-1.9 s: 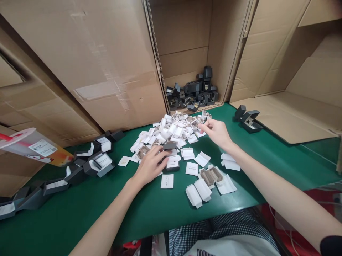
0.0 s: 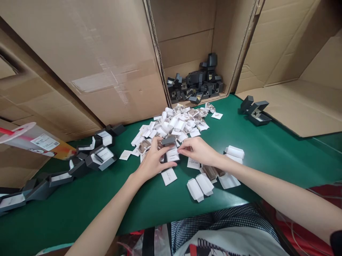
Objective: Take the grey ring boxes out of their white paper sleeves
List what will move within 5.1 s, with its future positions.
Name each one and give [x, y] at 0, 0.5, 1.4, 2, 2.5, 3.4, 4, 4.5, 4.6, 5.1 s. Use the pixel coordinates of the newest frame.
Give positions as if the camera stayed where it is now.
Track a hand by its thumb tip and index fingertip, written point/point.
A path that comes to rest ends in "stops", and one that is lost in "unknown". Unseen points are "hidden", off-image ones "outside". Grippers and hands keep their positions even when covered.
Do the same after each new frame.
left hand: [175, 163]/[175, 147] [177, 161]/[174, 148] [178, 161]/[174, 150] [178, 161]/[169, 151] [178, 161]/[171, 152] [178, 162]/[170, 154] [176, 161]/[172, 148] stops
right hand: [181, 151]/[179, 154] [182, 151]/[177, 152] [179, 150]/[182, 154] [177, 149]/[176, 150] [181, 150]/[179, 149] [179, 152]/[180, 152] [183, 143]/[179, 144] [192, 135]/[185, 138] [190, 134]/[186, 136] [190, 140]/[186, 139]

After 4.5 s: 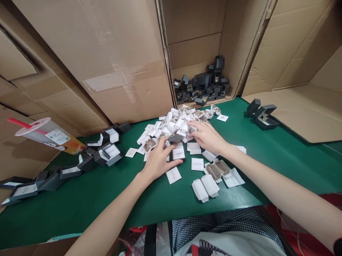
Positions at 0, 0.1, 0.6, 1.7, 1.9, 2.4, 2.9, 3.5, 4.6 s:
white printed card: [197, 164] [197, 164] [197, 164] [197, 164] [197, 164] [197, 164] [197, 164] [195, 163] [180, 144]
left hand: [181, 161]/[177, 146] [181, 160]/[177, 146] [180, 159]/[177, 146] [186, 162]/[184, 153] [186, 162]/[184, 152] [186, 163]/[183, 153] [181, 159]/[178, 150] [178, 155]/[175, 147] [184, 160]/[174, 145]
right hand: [197, 135]/[190, 139] [196, 134]/[191, 136] [195, 140]/[191, 139] [187, 145]/[188, 146] [186, 144]/[188, 147] [187, 148]/[188, 150] [192, 145]/[190, 147] [194, 162]/[192, 158] [185, 145]/[182, 145]

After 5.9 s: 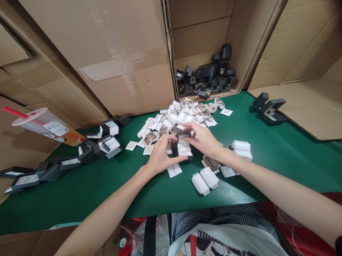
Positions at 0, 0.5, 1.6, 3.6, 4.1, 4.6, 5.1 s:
grey ring box with white lining: [184, 144] [185, 148] [177, 145] [123, 135] stops
open grey ring box: [273, 112] [273, 112] [273, 112] hidden [252, 99] [236, 122] [234, 121]
open grey ring box: [260, 102] [260, 102] [260, 102] [260, 102] [255, 96] [249, 97] [249, 97]
paper sleeve with brown inside: [212, 164] [212, 164] [212, 164] [216, 140] [209, 128] [209, 112] hidden
flattened white paper sleeve: [229, 171] [229, 171] [229, 171] [231, 160] hidden hidden hidden
left hand: [186, 157]/[176, 142] [186, 157]/[183, 145] [174, 146]/[174, 137] [236, 196]/[242, 172] [203, 140]/[214, 139] [204, 123]/[208, 113] [199, 114]/[197, 110]
right hand: [185, 137]/[182, 131] [186, 140]/[183, 138] [194, 134]/[192, 137] unknown

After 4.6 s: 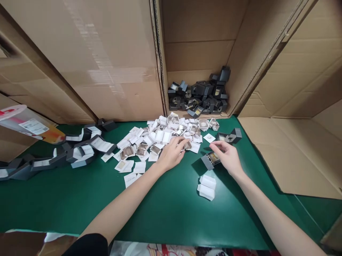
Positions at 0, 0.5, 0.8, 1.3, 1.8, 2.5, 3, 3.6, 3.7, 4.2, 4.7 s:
open grey ring box: [211, 159] [206, 161] [205, 161] [205, 160] [205, 160] [206, 158] [205, 148] stops
white folded paper sleeve: hidden hidden hidden hidden [202, 139] [210, 149] [206, 150] stops
left hand: [183, 151]/[189, 141] [178, 143]/[179, 137] [179, 147]/[184, 136] [196, 145]/[204, 143] [199, 138]/[199, 134] [208, 172]/[214, 138] [209, 161]/[207, 133] [208, 160]/[207, 134] [207, 160]/[207, 134] [207, 160]/[208, 135] [207, 160]/[204, 144]
right hand: [210, 145]/[210, 146] [212, 147]/[207, 145] [210, 149]/[206, 147] [217, 145]/[213, 141] [213, 149]/[215, 141] [218, 147]/[217, 147] [213, 150]/[210, 150] [214, 154]/[208, 157] [213, 155]/[207, 158] [212, 155]/[204, 156] [212, 155]/[204, 156]

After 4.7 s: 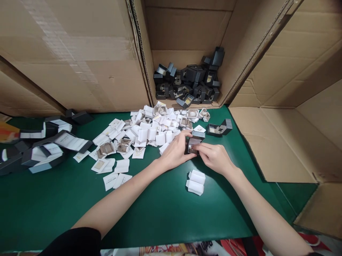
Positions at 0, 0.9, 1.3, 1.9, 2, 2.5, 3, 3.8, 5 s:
white printed card: [200, 129] [200, 129] [200, 129] [200, 129] [200, 129] [200, 129] [200, 129] [206, 140] [206, 135]
left hand: [196, 155]/[193, 138] [195, 155]/[193, 150] [195, 155]/[194, 148] [195, 154]/[193, 149] [194, 154]/[193, 149] [194, 153]/[192, 146] [193, 154]/[189, 145] [194, 155]/[195, 140] [195, 153]/[199, 136]
right hand: [201, 150]/[193, 151] [205, 147]/[196, 147] [204, 148]/[197, 148] [204, 152]/[195, 150] [204, 151]/[195, 149] [206, 146]/[197, 147] [202, 143]/[198, 134] [205, 140]/[206, 134] [209, 136]/[209, 132]

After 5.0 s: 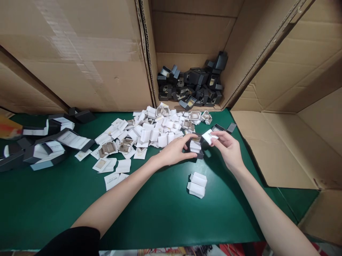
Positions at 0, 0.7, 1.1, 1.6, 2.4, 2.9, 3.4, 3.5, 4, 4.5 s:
open grey ring box: [197, 147] [199, 151] [200, 152] [203, 153] [196, 141] [193, 147] [194, 143] [196, 140] stops
white printed card: [209, 137] [199, 146] [199, 147] [202, 152] hidden hidden hidden hidden hidden hidden
left hand: [197, 155]/[201, 138] [201, 160]/[201, 137] [203, 162]/[203, 140] [205, 164]/[206, 147] [190, 152]/[195, 137] [173, 147]/[176, 148] [172, 162]/[173, 156] [174, 160]/[177, 156] [177, 160]/[182, 153] [196, 200]/[201, 181]
right hand: [212, 139]/[212, 134] [204, 146]/[200, 144] [206, 144]/[203, 143] [206, 144]/[206, 140] [206, 146]/[201, 146] [201, 151]/[195, 151] [198, 154]/[197, 154] [198, 152]/[198, 153] [202, 148]/[199, 146] [209, 143]/[205, 142]

